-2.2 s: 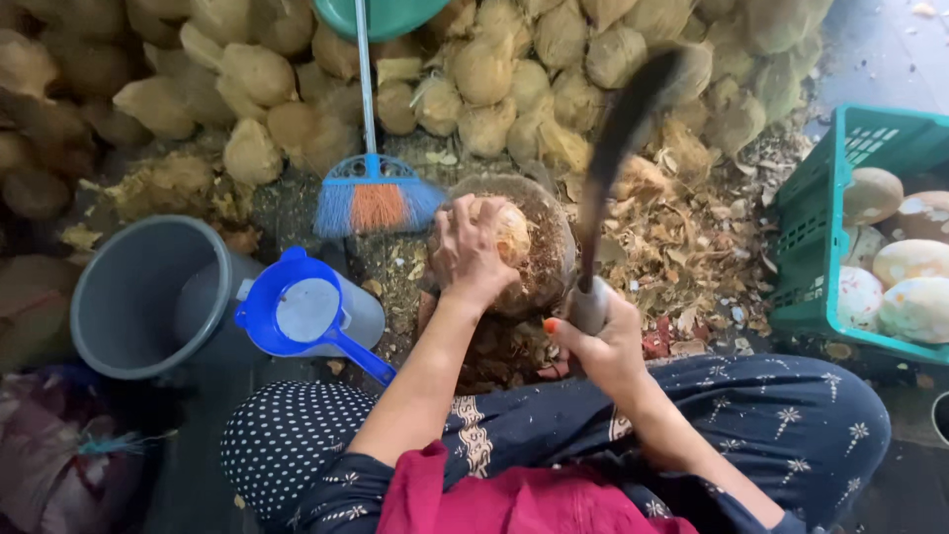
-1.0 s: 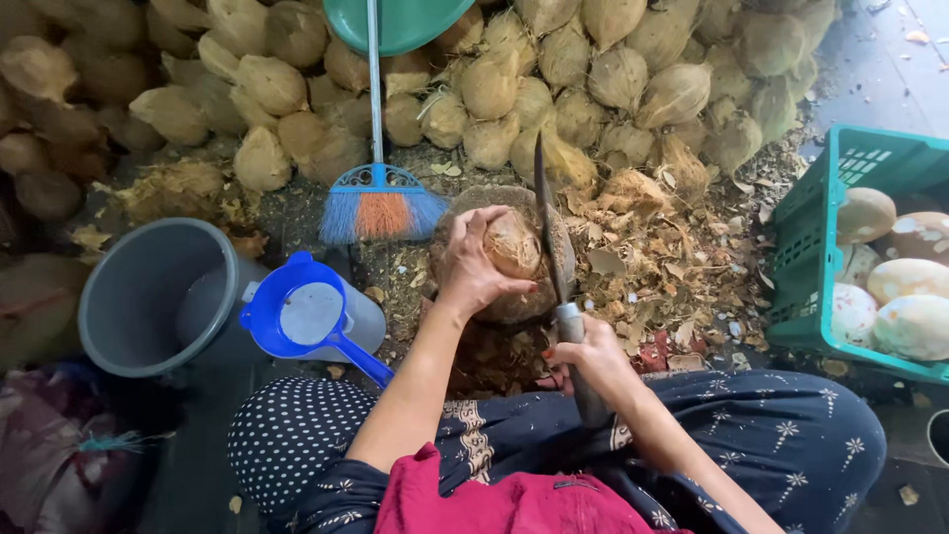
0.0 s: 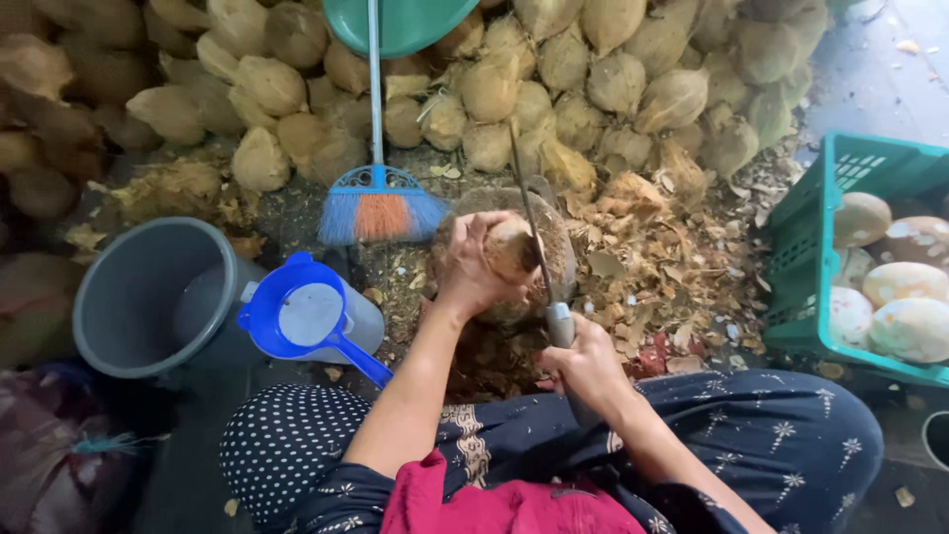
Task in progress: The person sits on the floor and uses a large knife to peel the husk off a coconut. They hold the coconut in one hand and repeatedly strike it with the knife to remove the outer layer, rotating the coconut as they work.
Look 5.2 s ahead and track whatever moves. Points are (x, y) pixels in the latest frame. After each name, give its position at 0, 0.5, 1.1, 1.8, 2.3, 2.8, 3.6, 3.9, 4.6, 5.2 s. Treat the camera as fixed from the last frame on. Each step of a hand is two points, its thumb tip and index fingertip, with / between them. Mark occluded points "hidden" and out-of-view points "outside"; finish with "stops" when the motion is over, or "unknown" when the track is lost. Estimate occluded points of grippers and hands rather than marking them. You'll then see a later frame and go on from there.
large curved knife: (544, 271) (552, 265) (560, 261) (558, 267) (553, 267) (552, 263) (567, 248) (544, 264) (556, 269) (547, 263)
right hand: (540, 359)/(546, 343) (548, 357)/(563, 345) (547, 355)/(559, 341) (554, 354)/(560, 340) (554, 340)/(561, 325) (545, 346)/(552, 333) (540, 338)/(558, 334) (542, 346)/(550, 334) (544, 342)/(551, 330) (535, 350)/(545, 341)

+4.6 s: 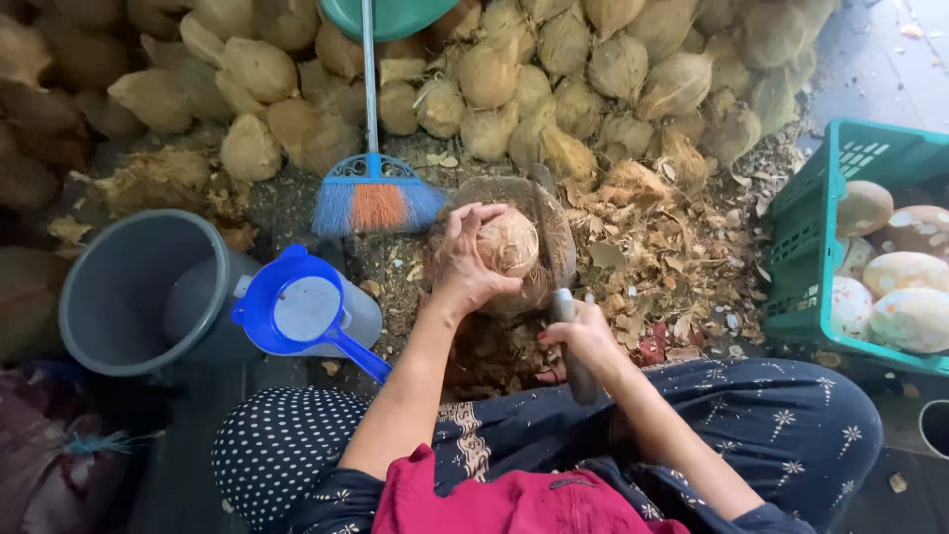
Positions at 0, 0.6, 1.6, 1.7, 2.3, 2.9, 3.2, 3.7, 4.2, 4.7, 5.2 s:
large curved knife: (555, 264) (547, 258) (529, 254) (534, 257) (524, 253) (564, 259) (544, 242) (538, 259) (521, 250) (559, 241) (554, 247)
left hand: (520, 283)/(501, 213) (518, 286)/(499, 214) (517, 280)/(499, 214) (518, 280)/(495, 214) (510, 283)/(486, 213) (521, 277)/(494, 215) (519, 282)/(493, 217) (507, 285)/(480, 213) stops
right hand: (543, 338)/(550, 326) (535, 347)/(545, 337) (530, 336)/(539, 322) (529, 338)/(543, 330) (520, 333)/(532, 328) (536, 322)/(555, 324) (526, 338)/(534, 323) (531, 334)/(542, 322) (518, 332)/(527, 317) (533, 327)/(541, 318) (531, 329)/(543, 323)

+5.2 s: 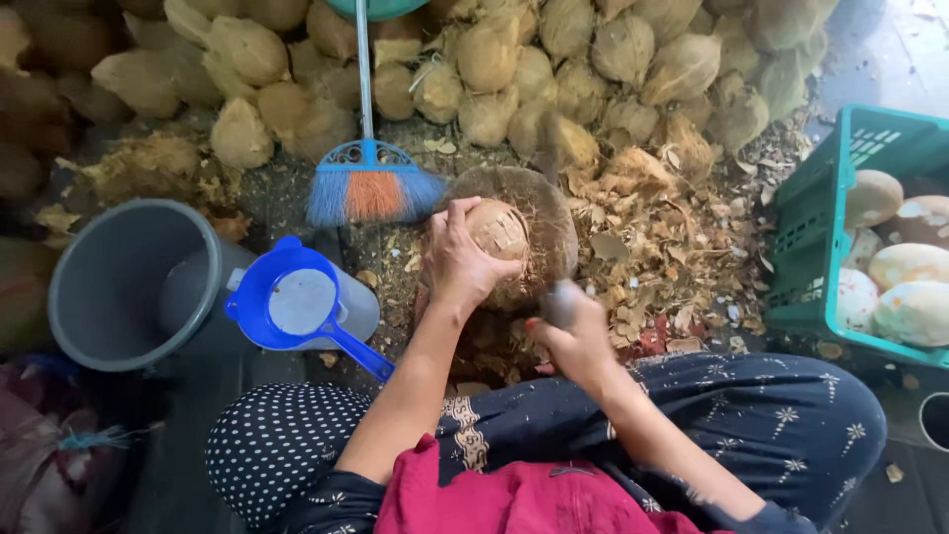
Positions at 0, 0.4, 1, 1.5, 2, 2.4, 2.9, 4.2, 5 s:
large curved knife: (556, 240) (553, 236) (530, 248) (557, 241) (526, 241) (535, 234) (561, 212) (571, 210) (540, 240)
right hand: (532, 324)/(544, 318) (534, 317)/(549, 305) (522, 323)/(532, 319) (529, 308)/(541, 300) (515, 319)/(523, 313) (526, 320)/(538, 309) (534, 314)/(548, 308) (534, 309)/(554, 302) (528, 319)/(540, 315)

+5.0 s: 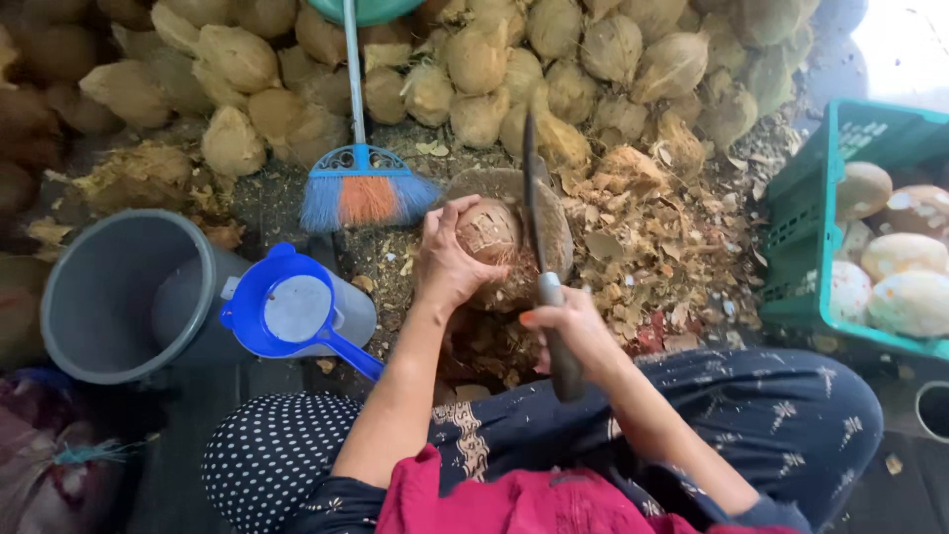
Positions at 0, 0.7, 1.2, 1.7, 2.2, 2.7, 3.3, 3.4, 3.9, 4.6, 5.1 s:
brown coconut: (485, 234) (488, 230) (485, 236) (485, 220) (488, 221) (492, 228) (486, 231) (484, 231) (485, 230) (495, 219) (480, 220)
large curved knife: (534, 237) (557, 202) (528, 233) (585, 193) (565, 212) (551, 228) (528, 219) (526, 226) (536, 236) (495, 224) (513, 214)
left hand: (510, 270)/(474, 197) (510, 268)/(475, 197) (513, 270)/(469, 202) (507, 256)/(474, 189) (511, 258)/(481, 185) (499, 270)/(495, 189) (504, 273)/(490, 196) (497, 274)/(488, 195) (512, 267)/(467, 193) (515, 265)/(492, 188) (507, 259)/(482, 192)
right hand: (524, 316)/(536, 312) (530, 310)/(543, 299) (518, 315)/(531, 303) (548, 316)/(566, 309) (534, 312)/(551, 307) (533, 310)/(550, 306) (529, 313)/(543, 298) (525, 315)/(537, 300) (536, 313)/(543, 295) (521, 314)/(539, 301) (518, 309)/(531, 297)

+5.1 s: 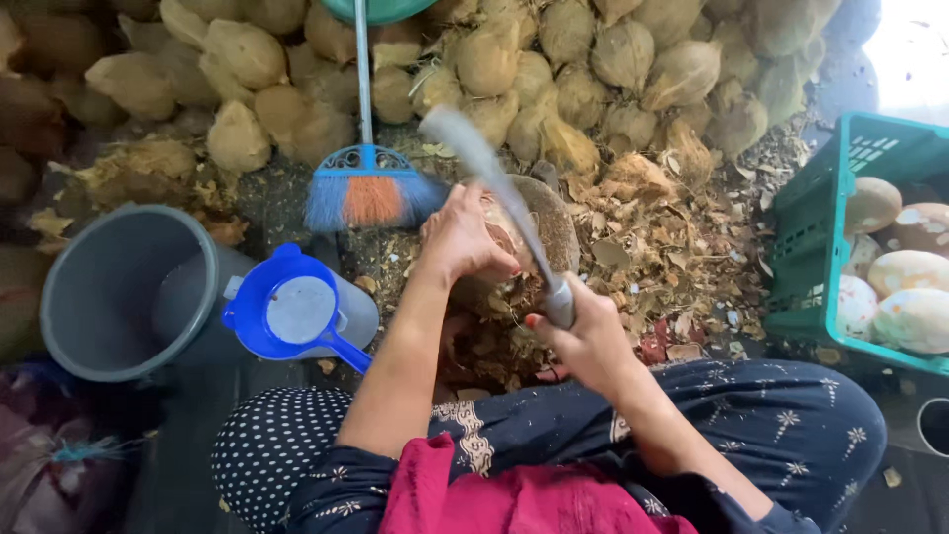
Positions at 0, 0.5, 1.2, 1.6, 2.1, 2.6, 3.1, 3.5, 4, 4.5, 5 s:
large curved knife: (523, 225) (508, 251) (550, 246) (540, 243) (539, 248) (546, 233) (528, 246) (529, 256) (534, 255) (556, 258) (549, 238)
left hand: (515, 271)/(492, 202) (511, 223)/(504, 201) (512, 279)/(490, 201) (516, 271)/(482, 198) (515, 286)/(486, 206) (520, 276)/(483, 203) (515, 275)/(478, 204) (516, 278)/(481, 204) (521, 278)/(480, 206) (522, 274)/(479, 201) (522, 268)/(455, 214)
right hand: (526, 321)/(539, 309) (524, 327)/(536, 314) (541, 319)/(551, 308) (523, 326)/(536, 313) (530, 325)/(543, 312) (535, 326)/(542, 312) (523, 335)/(535, 322) (525, 332)/(532, 324) (524, 337)/(530, 326) (530, 327)/(545, 323) (534, 329)/(548, 309)

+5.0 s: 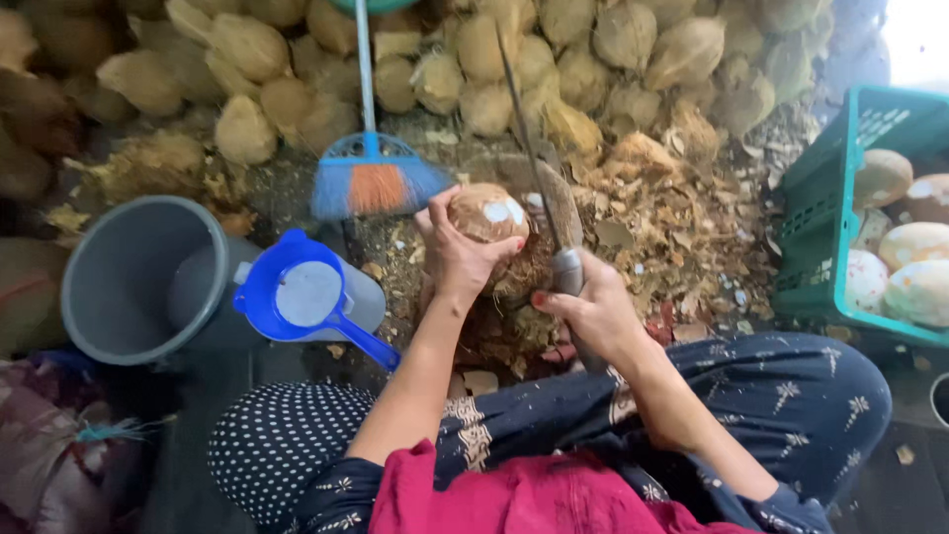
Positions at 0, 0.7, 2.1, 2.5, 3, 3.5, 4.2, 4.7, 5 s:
brown coconut: (486, 221) (489, 233) (497, 236) (493, 222) (491, 228) (489, 226) (473, 229) (468, 233) (466, 233)
large curved knife: (549, 215) (574, 211) (545, 249) (537, 243) (540, 247) (537, 246) (528, 249) (576, 225) (586, 228)
left hand: (523, 246)/(456, 194) (521, 259)/(463, 225) (517, 272)/(483, 198) (513, 264)/(484, 192) (514, 262)/(481, 187) (515, 261)/(482, 186) (494, 221)/(441, 197) (470, 214)/(468, 194) (471, 215)/(463, 192)
right hand: (535, 305)/(550, 286) (552, 318)/(566, 303) (539, 330)/(549, 317) (523, 316)/(529, 309) (533, 317)/(539, 315) (522, 314)/(530, 311) (526, 323)/(532, 318) (565, 285)/(572, 278) (561, 295)/(572, 289)

